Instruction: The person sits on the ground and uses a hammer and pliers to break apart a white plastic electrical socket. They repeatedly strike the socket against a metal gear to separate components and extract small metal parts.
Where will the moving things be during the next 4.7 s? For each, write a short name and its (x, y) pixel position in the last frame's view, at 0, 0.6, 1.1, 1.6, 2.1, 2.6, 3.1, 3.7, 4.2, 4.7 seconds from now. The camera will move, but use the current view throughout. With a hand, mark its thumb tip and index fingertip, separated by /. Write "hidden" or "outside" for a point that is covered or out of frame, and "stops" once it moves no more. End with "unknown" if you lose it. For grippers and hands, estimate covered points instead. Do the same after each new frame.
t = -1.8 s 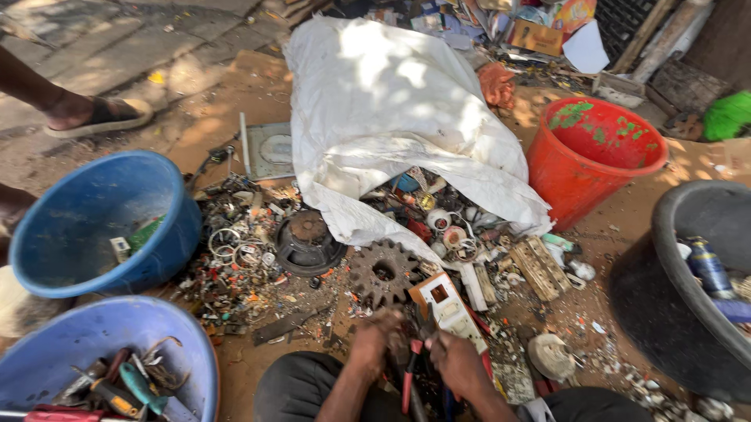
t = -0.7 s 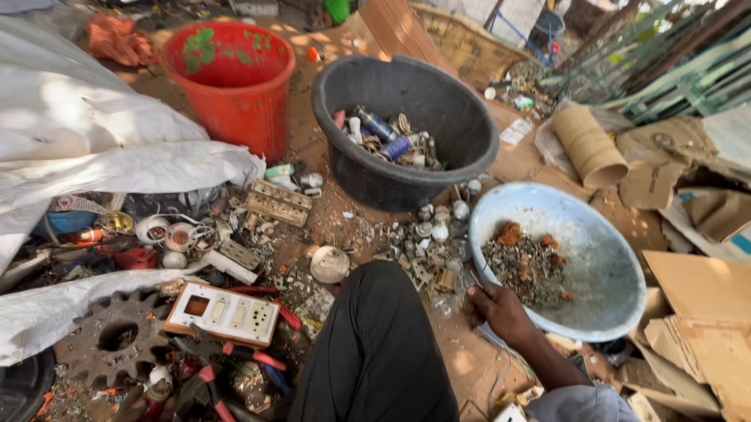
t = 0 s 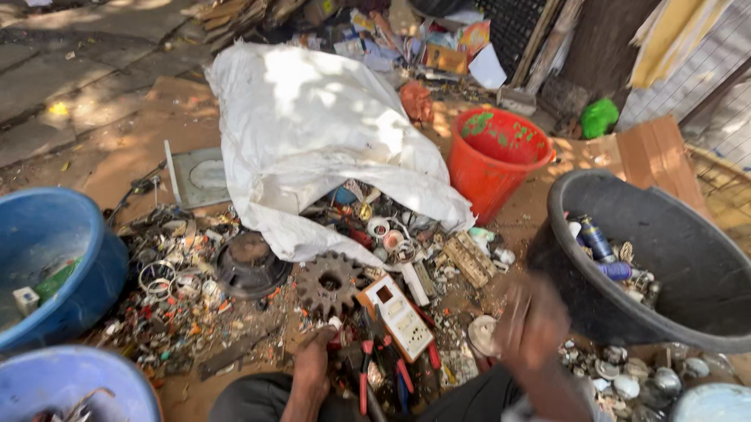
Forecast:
red plastic socket cap: hidden (340, 308) (329, 308) (363, 322) (384, 341) (371, 339) (359, 338) (339, 333) (322, 329) hidden
small off-white electrical socket: hidden hidden (342, 304) hidden hidden hidden hidden (368, 337) (385, 329) (394, 334)
left hand: (329, 329)/(336, 327) (323, 306)/(334, 294) (333, 315)/(324, 297) (364, 334)/(359, 308) (387, 345)/(375, 330) (353, 328)/(361, 340) (345, 321)/(356, 340) (348, 322)/(353, 338) (312, 318)/(323, 322) (346, 333)/(345, 332)
right hand: (509, 282)/(513, 268) (370, 360)/(372, 352) (379, 361)/(384, 343) (386, 320)/(380, 327) (384, 323)/(382, 344) (372, 337)/(376, 348) (369, 342)/(371, 323) (369, 347)/(363, 336) (386, 339)/(387, 323) (395, 321)/(389, 322)

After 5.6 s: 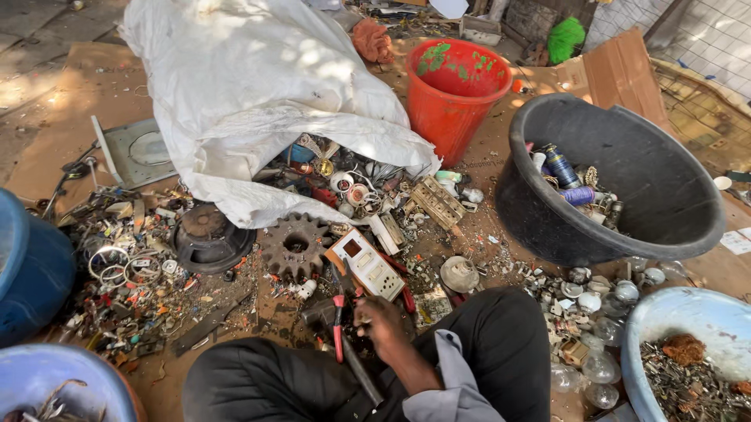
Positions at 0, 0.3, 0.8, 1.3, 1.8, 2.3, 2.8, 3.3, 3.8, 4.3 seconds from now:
metal hammer with dark handle: (347, 349) (347, 349) (347, 349) (347, 349) (347, 349) (347, 349) (347, 349) (326, 325) (332, 313) (320, 254)
orange and white switchboard box: (365, 265) (365, 265) (355, 262) (482, 201) (483, 196) (478, 207) stops
small off-white electrical socket: (361, 327) (370, 293) hidden hidden hidden (332, 279) (315, 293) (303, 280) (292, 268) (282, 257)
left hand: (484, 341)/(480, 321) (373, 297)/(355, 281) (306, 297)/(313, 301) (321, 291)/(328, 294) (327, 301)/(332, 304) (337, 289)/(334, 272) (321, 294)/(311, 275) (286, 265)/(284, 255) (272, 255)/(274, 253) (278, 269)/(276, 253)
right hand: (359, 305)/(359, 306) (373, 295)/(361, 280) (368, 304)/(381, 251) (472, 210)/(490, 207) (458, 209)/(468, 193) (401, 221)/(404, 205) (320, 311)/(321, 294) (336, 355)/(340, 346) (343, 340)/(343, 341) (321, 295)/(323, 274)

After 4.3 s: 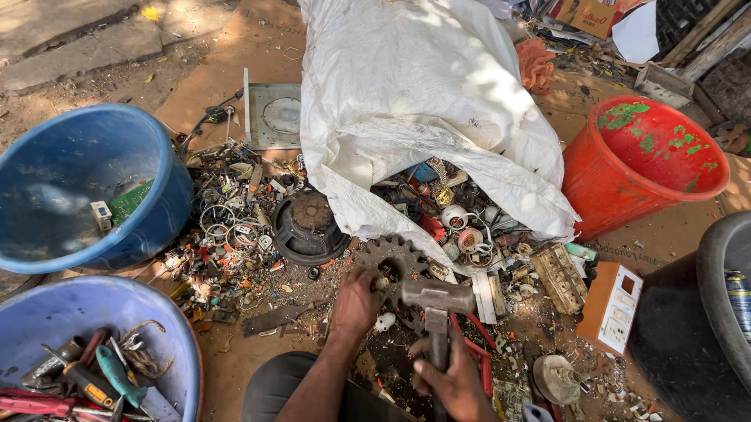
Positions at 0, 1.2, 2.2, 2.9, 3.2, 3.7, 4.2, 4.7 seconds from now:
metal hammer with dark handle: (437, 316) (410, 289) (428, 291) (419, 285) (402, 289) (399, 290) (392, 286) (389, 285)
left hand: (373, 294)/(376, 275) (380, 295)/(371, 258) (379, 298)/(372, 271) (376, 298)/(372, 269) (373, 295)/(373, 269) (372, 297)/(372, 272) (369, 297)/(369, 270) (370, 291)/(364, 268)
right hand: (420, 361)/(425, 332) (408, 313)/(411, 318) (424, 316)/(425, 317) (420, 311)/(421, 317) (403, 314)/(409, 319) (401, 315)/(406, 325) (400, 314)/(409, 321) (395, 312)/(408, 317)

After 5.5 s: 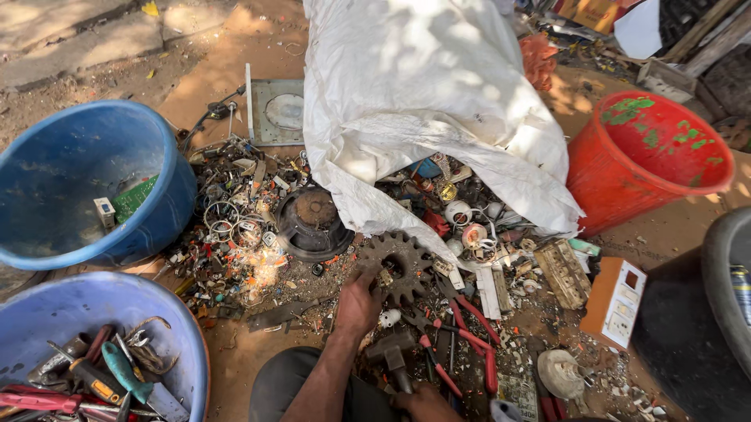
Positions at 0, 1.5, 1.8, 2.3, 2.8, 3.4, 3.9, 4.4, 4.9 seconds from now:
metal hammer with dark handle: (395, 360) (405, 402) (405, 402) (405, 402) (405, 402) (405, 402) (405, 402) (405, 402) (394, 356)
small off-white electrical socket: (384, 278) (438, 370) (439, 365) (405, 329) (404, 330) (421, 330) (425, 335) (427, 338) (375, 279)
left hand: (374, 290)/(377, 265) (428, 366)/(430, 369) (428, 359)/(425, 351) (395, 326)/(399, 331) (389, 323)/(395, 324) (410, 332)/(415, 325) (380, 313)/(395, 323) (414, 338)/(421, 338) (369, 279)/(368, 267)
right hand: (394, 398)/(399, 403) (444, 365)/(435, 354) (442, 358)/(434, 347) (451, 338)/(443, 338) (433, 349)/(427, 337) (428, 333)/(420, 332) (423, 345)/(422, 340) (423, 344)/(422, 340) (392, 398)/(405, 383)

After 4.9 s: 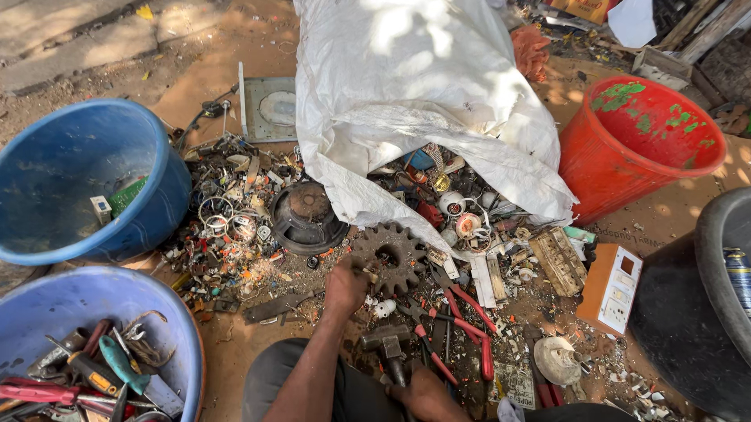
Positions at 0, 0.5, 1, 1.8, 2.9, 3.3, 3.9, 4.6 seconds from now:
metal hammer with dark handle: (391, 352) (432, 314) (436, 285) (411, 286) (404, 385) stops
small off-white electrical socket: (370, 275) hidden hidden hidden (405, 323) (413, 347) (347, 306) (402, 313)
left hand: (364, 275)/(363, 264) (365, 280)/(359, 269) (368, 282)/(361, 269) (370, 284)/(357, 263) (397, 323)/(405, 317) (406, 351)/(410, 345) (341, 305)/(348, 294) (399, 313)/(405, 320)
right hand: (390, 393)/(402, 378) (424, 353)/(437, 335) (431, 306)/(438, 291) (411, 309)/(419, 306) (420, 339)/(418, 326) (421, 351)/(417, 343) (395, 288)/(397, 272) (408, 323)/(411, 308)

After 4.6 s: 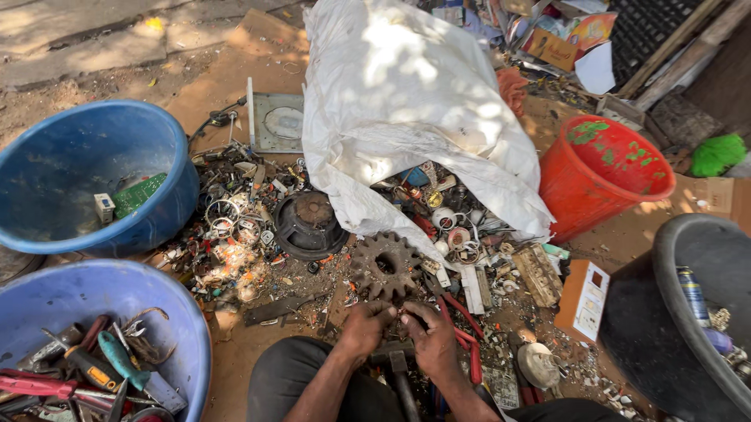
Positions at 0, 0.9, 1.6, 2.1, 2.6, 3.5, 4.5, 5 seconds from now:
left hand: (395, 310)/(399, 317) (340, 280)/(340, 273) (347, 275)/(351, 270) (374, 289)/(376, 293) (326, 273)/(331, 276) (290, 271)/(297, 274) (292, 270)/(297, 271) (340, 272)/(344, 279)
right hand: (404, 320)/(406, 305) (374, 323)/(377, 308) (372, 311)/(375, 305) (377, 288)/(379, 283) (364, 327)/(365, 316) (365, 317)/(368, 318) (338, 297)/(341, 296) (598, 385)/(605, 375)

